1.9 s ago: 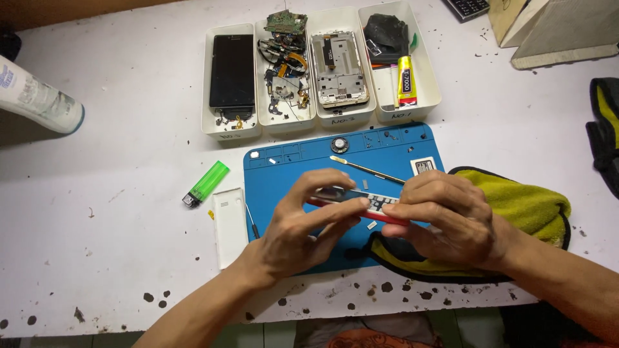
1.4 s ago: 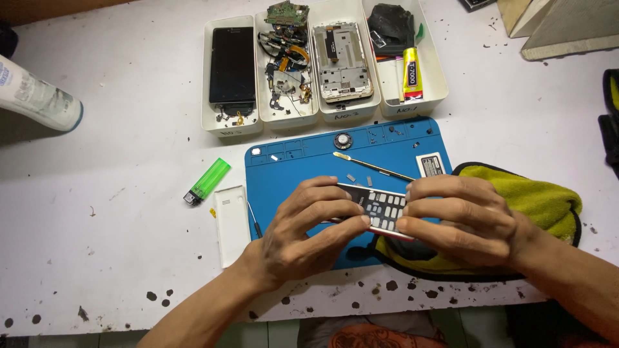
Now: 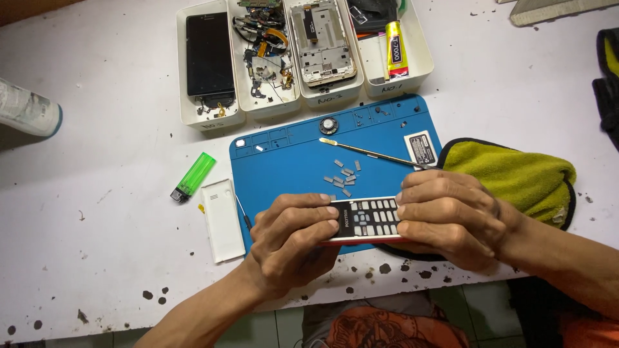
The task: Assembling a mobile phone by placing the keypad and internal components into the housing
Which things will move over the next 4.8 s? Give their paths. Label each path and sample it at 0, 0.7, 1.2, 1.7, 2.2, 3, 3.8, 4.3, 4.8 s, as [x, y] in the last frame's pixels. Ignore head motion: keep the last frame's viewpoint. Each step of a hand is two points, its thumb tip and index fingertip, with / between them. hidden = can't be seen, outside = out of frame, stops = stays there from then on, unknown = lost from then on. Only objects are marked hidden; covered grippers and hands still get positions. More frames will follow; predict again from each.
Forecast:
red and white keypad phone: [346, 220] [332, 195] [343, 186] [338, 181] [342, 186] [348, 195] [337, 192] [335, 193] [335, 206]
left hand: [343, 243]/[332, 225] [336, 201]/[309, 189] [351, 206]/[331, 177] [334, 187]/[336, 166] [342, 198]/[342, 172] [348, 202]/[348, 196] [325, 195]/[331, 190] [324, 199]/[329, 192] [314, 200]/[325, 170]
right hand: [404, 238]/[401, 225] [374, 221]/[389, 178] [373, 201]/[380, 183] [386, 217]/[397, 173] [378, 208]/[381, 181] [367, 207]/[363, 186] [387, 221]/[380, 184] [388, 235]/[388, 190] [388, 253]/[385, 204]

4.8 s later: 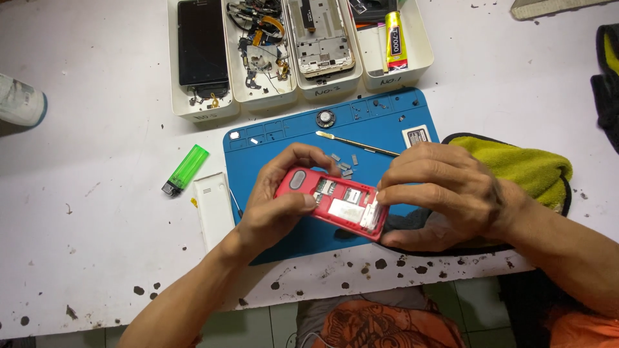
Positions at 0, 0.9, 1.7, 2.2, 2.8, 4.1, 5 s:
red and white keypad phone: [333, 201] [335, 190] [343, 167] [341, 173] [350, 175] [343, 176] [349, 177]
left hand: [312, 194]/[323, 164] [300, 206]/[318, 142] [327, 181]/[322, 129] [328, 186]/[321, 137] [335, 199]/[329, 134] [340, 188]/[324, 136] [345, 197]/[328, 137]
right hand: [386, 249]/[384, 199] [369, 236]/[367, 200] [363, 185]/[349, 170] [356, 187]/[347, 179] [359, 184]/[337, 165] [356, 197]/[342, 178] [355, 197]/[339, 162]

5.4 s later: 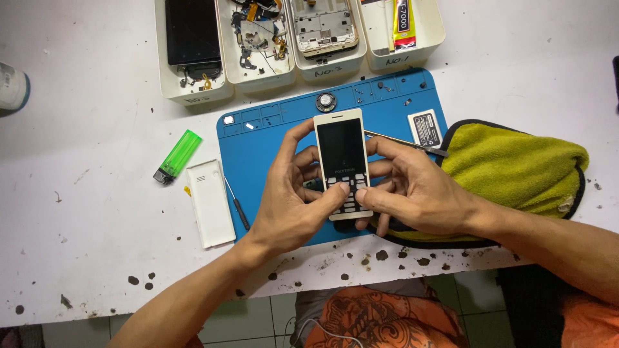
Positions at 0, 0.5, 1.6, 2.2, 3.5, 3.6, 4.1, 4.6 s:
red and white keypad phone: [343, 164] [341, 166] [347, 151] [346, 154] [354, 154] [354, 154] [348, 153] [347, 153]
left hand: [346, 183]/[324, 121] [343, 178]/[323, 122] [330, 181]/[321, 115] [331, 176]/[322, 124] [338, 189]/[327, 118] [340, 190]/[327, 118] [337, 185]/[324, 116] [342, 184]/[323, 118]
right hand: [356, 196]/[340, 161] [353, 200]/[338, 165] [362, 177]/[342, 151] [360, 176]/[337, 152] [358, 180]/[352, 158] stops

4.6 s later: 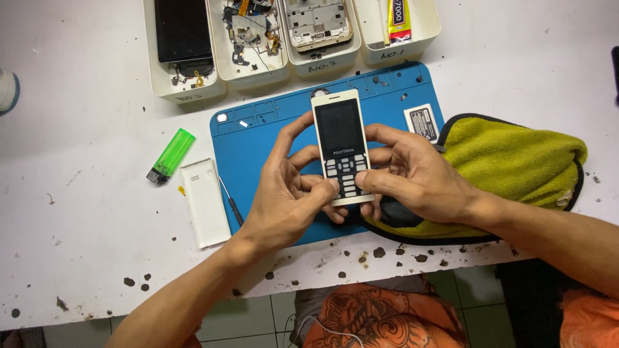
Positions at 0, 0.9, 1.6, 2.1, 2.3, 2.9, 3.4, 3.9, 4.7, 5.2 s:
red and white keypad phone: [342, 149] [347, 151] [341, 150] [341, 150] [343, 150] [337, 147] [337, 144] [333, 142] [325, 129] [325, 144]
left hand: [337, 181]/[318, 114] [337, 188]/[322, 112] [338, 191]/[318, 113] [340, 189]/[318, 112] [337, 193]/[319, 111] [333, 194]/[318, 111] [337, 189]/[316, 108] [334, 186]/[309, 106] [328, 176]/[276, 80] [288, 139]/[282, 85]
right hand: [356, 180]/[343, 152] [355, 185]/[344, 151] [357, 185]/[339, 151] [351, 195]/[339, 151] [351, 192]/[342, 151] [357, 189]/[338, 151] [353, 192]/[336, 147] [354, 192]/[330, 152] [355, 189]/[337, 150] [371, 178]/[339, 158]

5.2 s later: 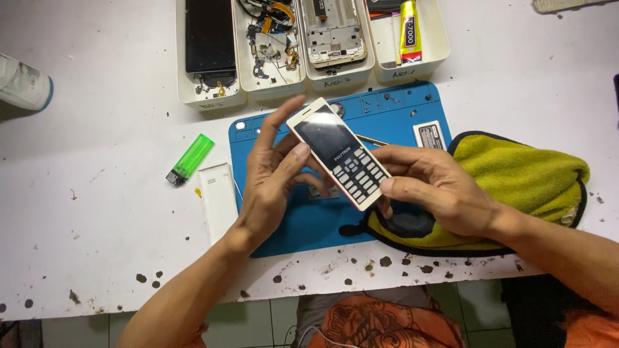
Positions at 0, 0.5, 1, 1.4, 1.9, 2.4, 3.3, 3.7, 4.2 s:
red and white keypad phone: [339, 154] [335, 144] [333, 162] [343, 169] [341, 169] [345, 191] [348, 202] [350, 204] [353, 198]
left hand: [306, 147]/[302, 99] [307, 143]/[290, 107] [313, 157]/[312, 137] [325, 164]/[321, 153] [335, 174]/[330, 160] [352, 203]/[350, 182] [358, 217]/[359, 197] [360, 221]/[358, 200] [357, 226]/[344, 170]
right hand: [382, 187]/[352, 168] [381, 163]/[361, 154] [379, 174]/[367, 181] [394, 150]/[361, 159] [388, 182]/[369, 152] [379, 208]/[366, 171] [368, 222]/[363, 191] [368, 221]/[365, 193] [373, 222]/[376, 176]

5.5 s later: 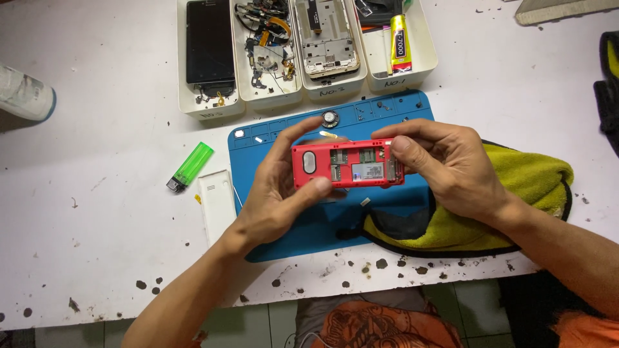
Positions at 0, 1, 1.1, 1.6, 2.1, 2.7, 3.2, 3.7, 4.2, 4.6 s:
red and white keypad phone: [348, 163] [343, 165] [343, 165] [345, 175] [345, 187] [330, 189] [282, 211] [284, 208] [283, 218] [282, 218]
yellow-green cloth with black trim: [493, 193] [493, 193] [493, 193] [493, 193] [493, 193] [493, 193] [491, 205] [533, 174] [530, 169] [530, 169]
left hand: [328, 182]/[320, 120] [320, 169]/[325, 144] [322, 170]/[324, 140] [334, 184]/[337, 164] [348, 198]/[346, 180] [328, 201]/[325, 190] [275, 235]/[283, 191] [269, 222]/[299, 191] [262, 225]/[303, 203] [259, 214]/[300, 203]
right hand: [394, 144]/[374, 139] [390, 146]/[365, 146] [388, 147]/[366, 148] [376, 184]/[360, 163] [370, 204]/[363, 173] [379, 234]/[365, 154] [484, 226]/[473, 219] [533, 150]/[548, 154] [412, 191]/[405, 164] [333, 201]/[316, 193]

